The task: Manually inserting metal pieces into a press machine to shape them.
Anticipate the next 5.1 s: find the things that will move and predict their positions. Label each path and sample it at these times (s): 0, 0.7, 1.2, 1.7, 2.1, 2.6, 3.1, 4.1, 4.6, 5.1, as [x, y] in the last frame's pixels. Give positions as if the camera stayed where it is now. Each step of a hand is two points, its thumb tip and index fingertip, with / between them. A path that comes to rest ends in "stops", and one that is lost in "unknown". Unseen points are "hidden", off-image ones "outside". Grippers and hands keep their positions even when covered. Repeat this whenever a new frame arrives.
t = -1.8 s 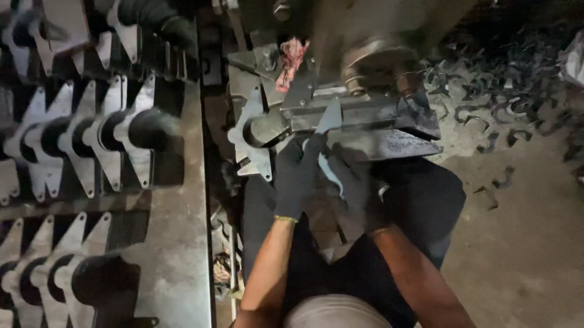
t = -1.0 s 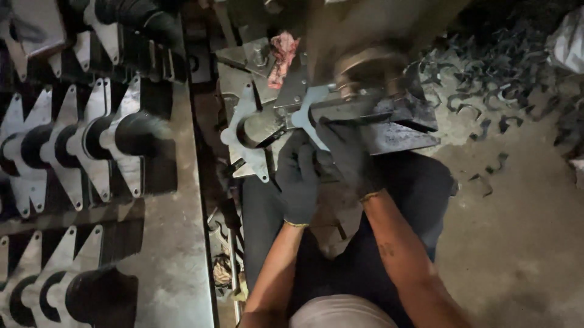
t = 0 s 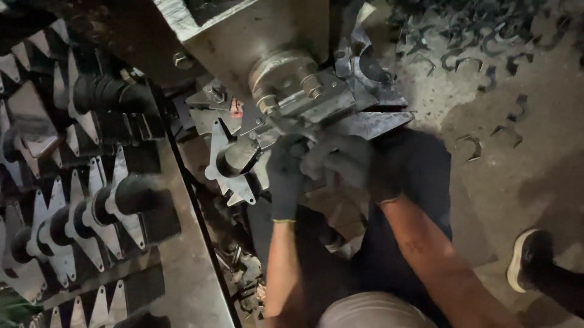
flat arched metal bracket: [303, 134] [333, 100] [339, 94] [307, 111] [317, 115] [323, 113] [321, 118] hidden hidden hidden
flat arched metal bracket: [215, 171] [215, 171] [215, 171] [215, 171] [215, 171] [215, 171] [215, 171] [293, 159] [280, 146] [267, 144]
left hand: [298, 152]/[297, 145] [308, 155]/[311, 149] [324, 139]/[328, 122] [306, 136]/[291, 119] [297, 144]/[288, 134] [294, 142]/[287, 133] [293, 145]/[290, 134] [287, 158]/[290, 165] [282, 168]/[283, 161] [295, 168]/[261, 156]
right hand: [328, 157]/[319, 161] [311, 145]/[301, 133] [338, 113]/[349, 81] [329, 132]/[334, 109] [338, 125]/[339, 108] [340, 127]/[336, 119] [336, 122]/[341, 115] [318, 177]/[312, 158] [309, 154]/[305, 152] [313, 144]/[304, 124]

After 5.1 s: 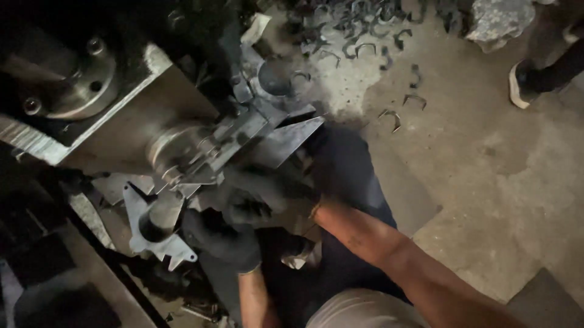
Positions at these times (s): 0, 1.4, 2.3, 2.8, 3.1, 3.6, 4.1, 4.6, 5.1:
flat arched metal bracket: [196, 189] [245, 139] [214, 147] [230, 142] [231, 139] [224, 143] hidden hidden hidden
flat arched metal bracket: [141, 241] [141, 241] [141, 241] [141, 241] [141, 241] [141, 241] [151, 227] [193, 223] [195, 193]
left hand: [229, 206]/[189, 205] [239, 191]/[234, 184] [230, 167]/[207, 154] [217, 181]/[209, 175] [215, 179]/[205, 174] [212, 181]/[201, 176] [171, 228]/[140, 229] [193, 214]/[193, 223] [202, 199]/[214, 203]
right hand: [240, 177]/[225, 160] [242, 185]/[230, 176] [250, 160]/[246, 137] [254, 152]/[246, 139] [253, 151]/[246, 137] [248, 151]/[242, 140] [249, 155]/[245, 145] [279, 129]/[264, 138] [226, 192]/[227, 193]

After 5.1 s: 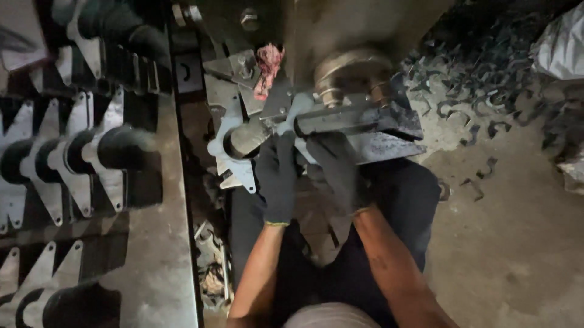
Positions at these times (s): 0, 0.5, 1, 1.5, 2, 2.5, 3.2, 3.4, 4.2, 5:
flat arched metal bracket: [288, 128] [286, 122] [311, 118] [334, 107] [350, 97] [360, 83] [320, 91] [334, 88] [337, 104] hidden
flat arched metal bracket: [218, 148] [218, 148] [218, 148] [218, 148] [218, 148] [218, 148] [218, 148] [218, 148] [218, 148] [221, 125]
left hand: [288, 136]/[291, 146] [291, 149]/[288, 140] [312, 125]/[304, 107] [300, 140]/[308, 121] [308, 140]/[309, 125] [327, 129]/[334, 111] [306, 122]/[296, 110] [306, 117]/[300, 111] [299, 122]/[292, 111] [236, 119]/[225, 133]
right hand: [310, 143]/[310, 144] [321, 128]/[306, 135] [340, 124]/[340, 106] [321, 127]/[317, 119] [320, 132]/[312, 122] [358, 100]/[377, 76] [346, 114]/[356, 94] [354, 109]/[362, 92] [351, 107]/[370, 87] [330, 134]/[318, 142]

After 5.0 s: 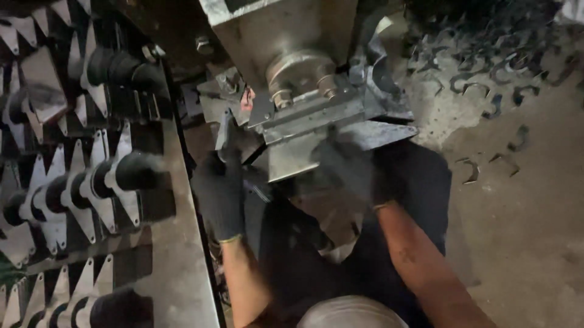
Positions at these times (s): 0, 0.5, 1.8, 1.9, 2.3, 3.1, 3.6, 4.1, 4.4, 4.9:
flat arched metal bracket: [222, 159] [249, 173] [258, 138] [265, 133] [314, 137] [337, 117] [338, 115] [330, 94] [317, 103] [312, 111]
left hand: [234, 152]/[227, 166] [253, 171]/[257, 183] [280, 169]/[276, 156] [279, 170]/[274, 157] [306, 145]/[285, 119] [288, 163]/[284, 147] [293, 159]/[288, 148] [315, 133]/[321, 114] [314, 133]/[294, 112] [290, 143]/[284, 137]
right hand: [327, 149]/[318, 158] [297, 190]/[294, 195] [297, 155]/[291, 147] [296, 148]/[295, 143] [313, 152]/[312, 140] [307, 154]/[300, 148] [302, 156]/[297, 147] [331, 124]/[341, 103] [327, 135]/[336, 111] [331, 129]/[336, 114]

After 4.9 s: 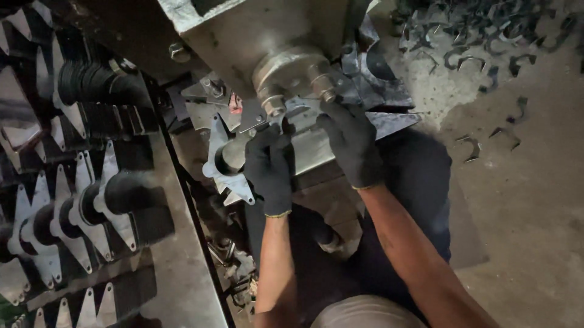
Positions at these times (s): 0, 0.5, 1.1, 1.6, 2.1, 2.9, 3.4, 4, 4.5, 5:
flat arched metal bracket: [297, 105] [309, 101] [305, 111] [364, 88] hidden hidden hidden hidden hidden hidden
flat arched metal bracket: [213, 169] [213, 169] [213, 169] [211, 162] [262, 172] [260, 142] [255, 136] [294, 124] [305, 106] [301, 106]
left hand: [280, 139]/[274, 133] [281, 136]/[275, 128] [275, 140]/[265, 132] [216, 160]/[201, 180] [256, 167]/[263, 178] [272, 167]/[267, 158] [286, 158]/[255, 141] [273, 155]/[274, 136] [277, 156]/[274, 140] [291, 159]/[286, 148]
right hand: [321, 120]/[324, 104] [326, 117]/[327, 103] [319, 115]/[329, 96] [377, 87]/[369, 87] [295, 192]/[283, 169] [285, 150]/[287, 152] [322, 128]/[302, 145] [295, 154]/[289, 154] [288, 149]/[281, 141] [289, 136]/[301, 94]

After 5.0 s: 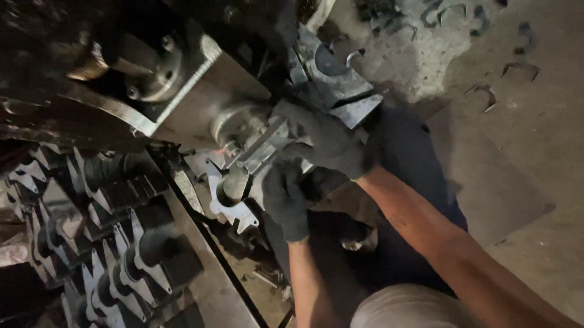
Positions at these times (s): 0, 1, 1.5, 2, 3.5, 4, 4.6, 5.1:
flat arched metal bracket: [219, 207] [219, 207] [219, 207] [219, 207] [222, 200] [222, 198] [274, 167] [255, 153]
left hand: [291, 171]/[283, 161] [283, 154]/[270, 148] [281, 153]/[271, 150] [280, 152]/[270, 149] [218, 200]/[213, 207] [218, 201]/[212, 206] [271, 170]/[263, 161] [285, 185]/[263, 172]
right hand: [283, 150]/[284, 109] [317, 125]/[306, 111] [317, 125]/[311, 112] [317, 122]/[315, 113] [294, 187]/[293, 191] [292, 196]/[294, 190] [302, 168]/[299, 170] [282, 155]/[279, 151]

